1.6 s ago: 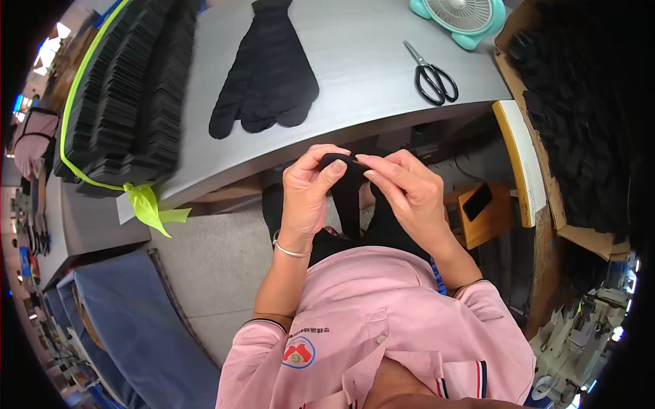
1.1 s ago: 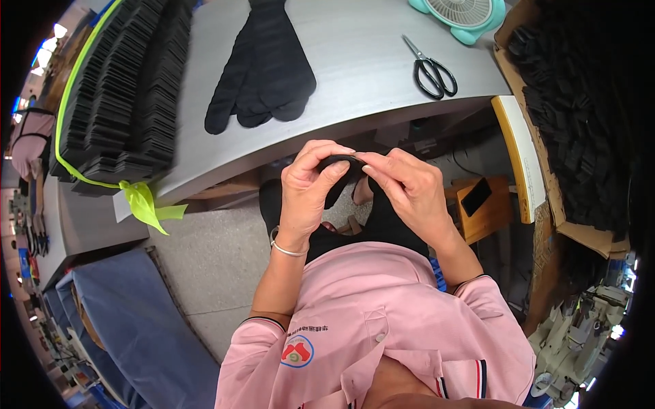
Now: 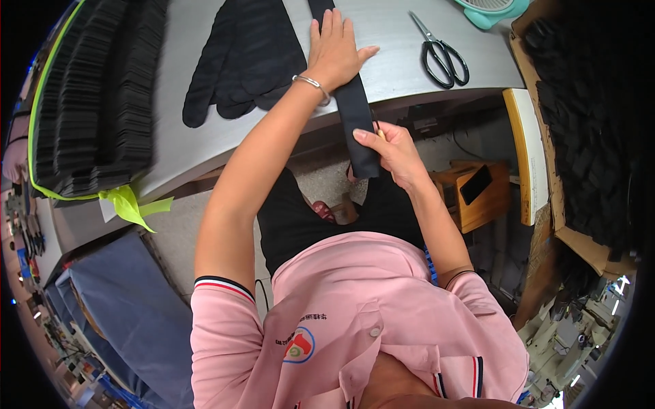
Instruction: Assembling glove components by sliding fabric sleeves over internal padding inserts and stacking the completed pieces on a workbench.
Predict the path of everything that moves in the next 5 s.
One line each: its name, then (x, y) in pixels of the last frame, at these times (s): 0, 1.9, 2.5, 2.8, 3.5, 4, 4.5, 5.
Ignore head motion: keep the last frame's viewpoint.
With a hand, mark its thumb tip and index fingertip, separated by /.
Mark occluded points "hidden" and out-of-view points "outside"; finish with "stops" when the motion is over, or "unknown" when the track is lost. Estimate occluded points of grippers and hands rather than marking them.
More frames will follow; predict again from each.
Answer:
black padded fabric strap: (348, 87) (404, 155) (419, 188) (393, 207) (386, 200) (381, 192) (371, 187) (372, 172)
wooden-handled awl: (380, 131) hidden hidden (440, 197) (401, 193) (404, 195) (397, 178) hidden
left hand: (366, 42)/(343, 17) (375, 84)/(372, 74) (403, 177)/(410, 110) (366, 176)/(376, 142) (360, 175)/(368, 153) (382, 186)/(387, 171) (372, 165)/(378, 155) (365, 153)/(378, 109)
right hand: (357, 132)/(356, 139) (432, 256)/(430, 263) (427, 180)/(419, 177) (412, 189)/(419, 149) (410, 191)/(405, 172) (417, 192)/(419, 182) (401, 174)/(398, 169) (388, 160)/(386, 146)

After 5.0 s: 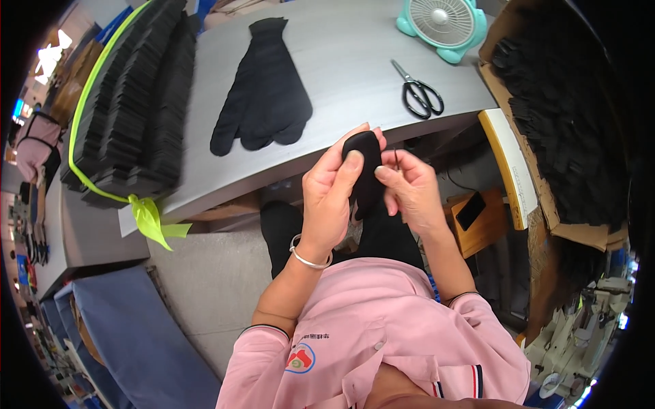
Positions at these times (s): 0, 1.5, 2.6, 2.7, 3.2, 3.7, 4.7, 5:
black padded fabric strap: (365, 179) (352, 193) (441, 313) (430, 318) hidden hidden hidden hidden
wooden-handled awl: hidden hidden hidden hidden (376, 105) (388, 84) stops
left hand: (356, 153)/(364, 128) (359, 179)/(358, 166) (304, 128)/(302, 119) (302, 123)/(301, 115) (307, 132)/(306, 127) stops
right hand: (377, 170)/(375, 162) (380, 185)/(378, 173) (451, 313)/(459, 314) (447, 303)/(454, 303) (365, 110)/(361, 97) (458, 103)/(458, 90) (601, 163)/(603, 160) (599, 149)/(600, 144)

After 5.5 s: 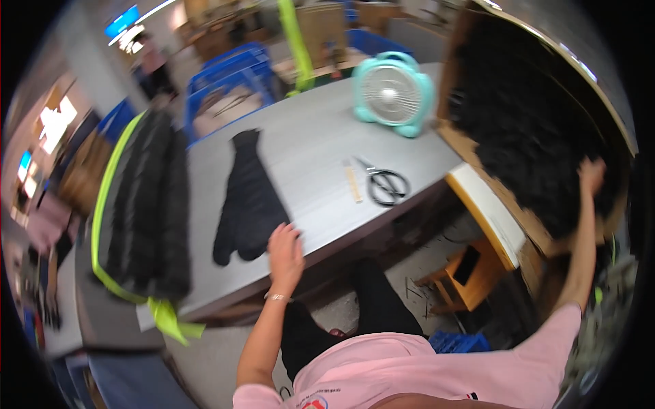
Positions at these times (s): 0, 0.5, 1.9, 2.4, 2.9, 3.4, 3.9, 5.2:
dark gray foam insert: hidden (541, 167) (321, 252) (383, 261) (387, 279) (397, 288) (384, 285) (344, 273)
black fabric sleeve: hidden hidden hidden hidden (269, 210) (258, 215) (250, 212) (289, 222)
left hand: (298, 242)/(297, 234) (306, 239)/(300, 232) (341, 260)/(341, 249) (285, 239)/(266, 223) (270, 246)/(252, 228) (268, 257)/(263, 249) (278, 226)/(272, 220) (306, 268)/(311, 258)
right hand: (586, 154)/(593, 156) (525, 180)/(517, 180) (357, 266)/(359, 238) (360, 256)/(353, 247) (356, 276)/(349, 267) (363, 285)/(355, 271) (370, 278)/(365, 268) (324, 269)/(325, 245)

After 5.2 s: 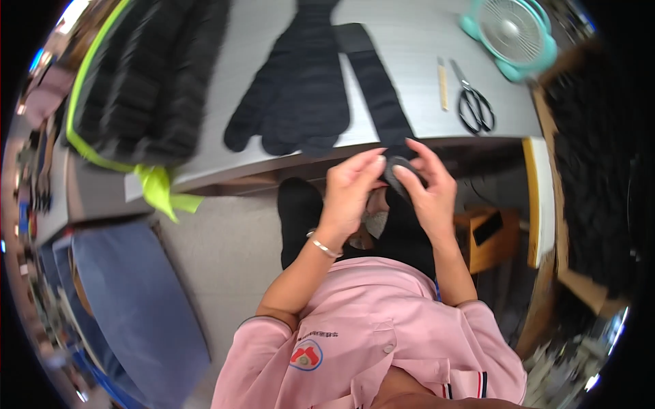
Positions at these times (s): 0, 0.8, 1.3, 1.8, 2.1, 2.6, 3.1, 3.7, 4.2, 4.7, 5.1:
dark gray foam insert: (420, 186) (438, 199) (434, 194) (441, 196) (449, 202) (431, 218) (428, 220) (436, 222) (448, 231) (424, 215) (426, 211)
black fabric sleeve: (376, 94) (395, 101) (397, 102) (397, 104) (399, 105) (397, 105) (393, 105) (394, 107) (387, 102) (384, 101) (384, 117)
left hand: (379, 159)/(384, 149) (396, 178)/(398, 163) (394, 176)/(392, 157) (397, 172)/(402, 172) (406, 178)/(408, 180) (405, 179)/(405, 184) (399, 179)/(395, 178) (409, 182)/(408, 181) (409, 185)/(406, 183) (412, 179)/(406, 176) (416, 180)/(411, 181)
right hand: (399, 170)/(409, 142) (411, 170)/(424, 142) (404, 173)/(405, 166) (409, 185)/(415, 173) (413, 188)/(433, 168) (408, 192)/(413, 189) (404, 190)/(413, 191) (417, 194)/(425, 188) (421, 186)/(426, 177) (422, 171)/(424, 169) (426, 169)/(429, 168)

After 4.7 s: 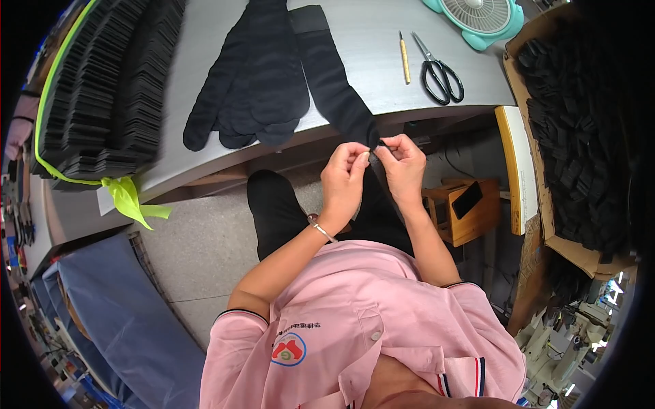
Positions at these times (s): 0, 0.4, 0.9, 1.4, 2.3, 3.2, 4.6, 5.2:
dark gray foam insert: (387, 191) (388, 187) (385, 189) (384, 191) (374, 169) (388, 172) (389, 153) (397, 158)
black fabric sleeve: (330, 82) (331, 97) (327, 98) (338, 84) (323, 82) (334, 76) (338, 70) (347, 84)
left hand: (368, 157)/(362, 154) (373, 157)/(369, 159) (377, 148)/(385, 153) (382, 152)/(391, 157) (353, 115)/(369, 123) (381, 134)/(390, 150) (368, 102)/(385, 114) (382, 127)/(393, 137)
right hand: (378, 147)/(381, 144) (382, 144)/(386, 143) (385, 156)/(399, 148) (379, 155)/(380, 143) (374, 169)/(382, 140) (373, 166)/(373, 143) (381, 166)/(378, 139) (383, 167)/(382, 142)

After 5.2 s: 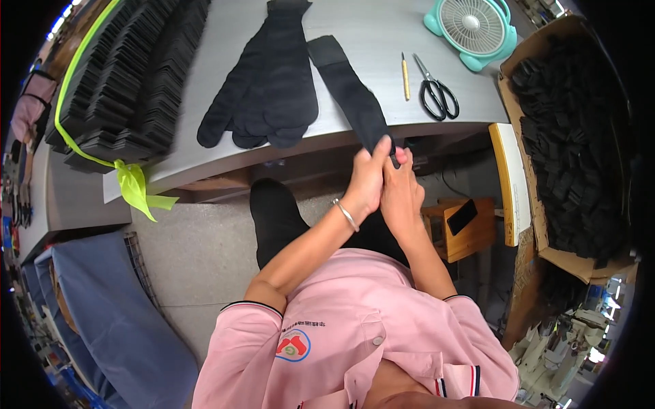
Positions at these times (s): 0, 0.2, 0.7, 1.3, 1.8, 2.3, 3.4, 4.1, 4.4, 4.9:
dark gray foam insert: (396, 169) (388, 167) (392, 172) (390, 168) (385, 165) (391, 173) (383, 181) (381, 178) (373, 182) (378, 179)
black fabric sleeve: (354, 98) (350, 93) (355, 102) (355, 101) (350, 103) (371, 116) (349, 116) (358, 113) (340, 116) (352, 107)
left hand: (384, 138)/(393, 148) (376, 133)/(387, 147) (380, 130)/(390, 141) (384, 143)/(394, 153) (363, 116)/(380, 132) (385, 140)/(394, 153) (365, 125)/(374, 136) (377, 149)/(386, 159) (349, 121)/(362, 129) (376, 135)/(382, 143)
right hand: (383, 177)/(383, 153) (375, 176)/(377, 155) (382, 189)/(382, 168) (380, 184)/(379, 159) (377, 185)/(375, 162) (379, 182)/(383, 167) (377, 206)/(376, 171) (374, 192)/(375, 169) (369, 205)/(367, 171) (373, 197)/(376, 160)

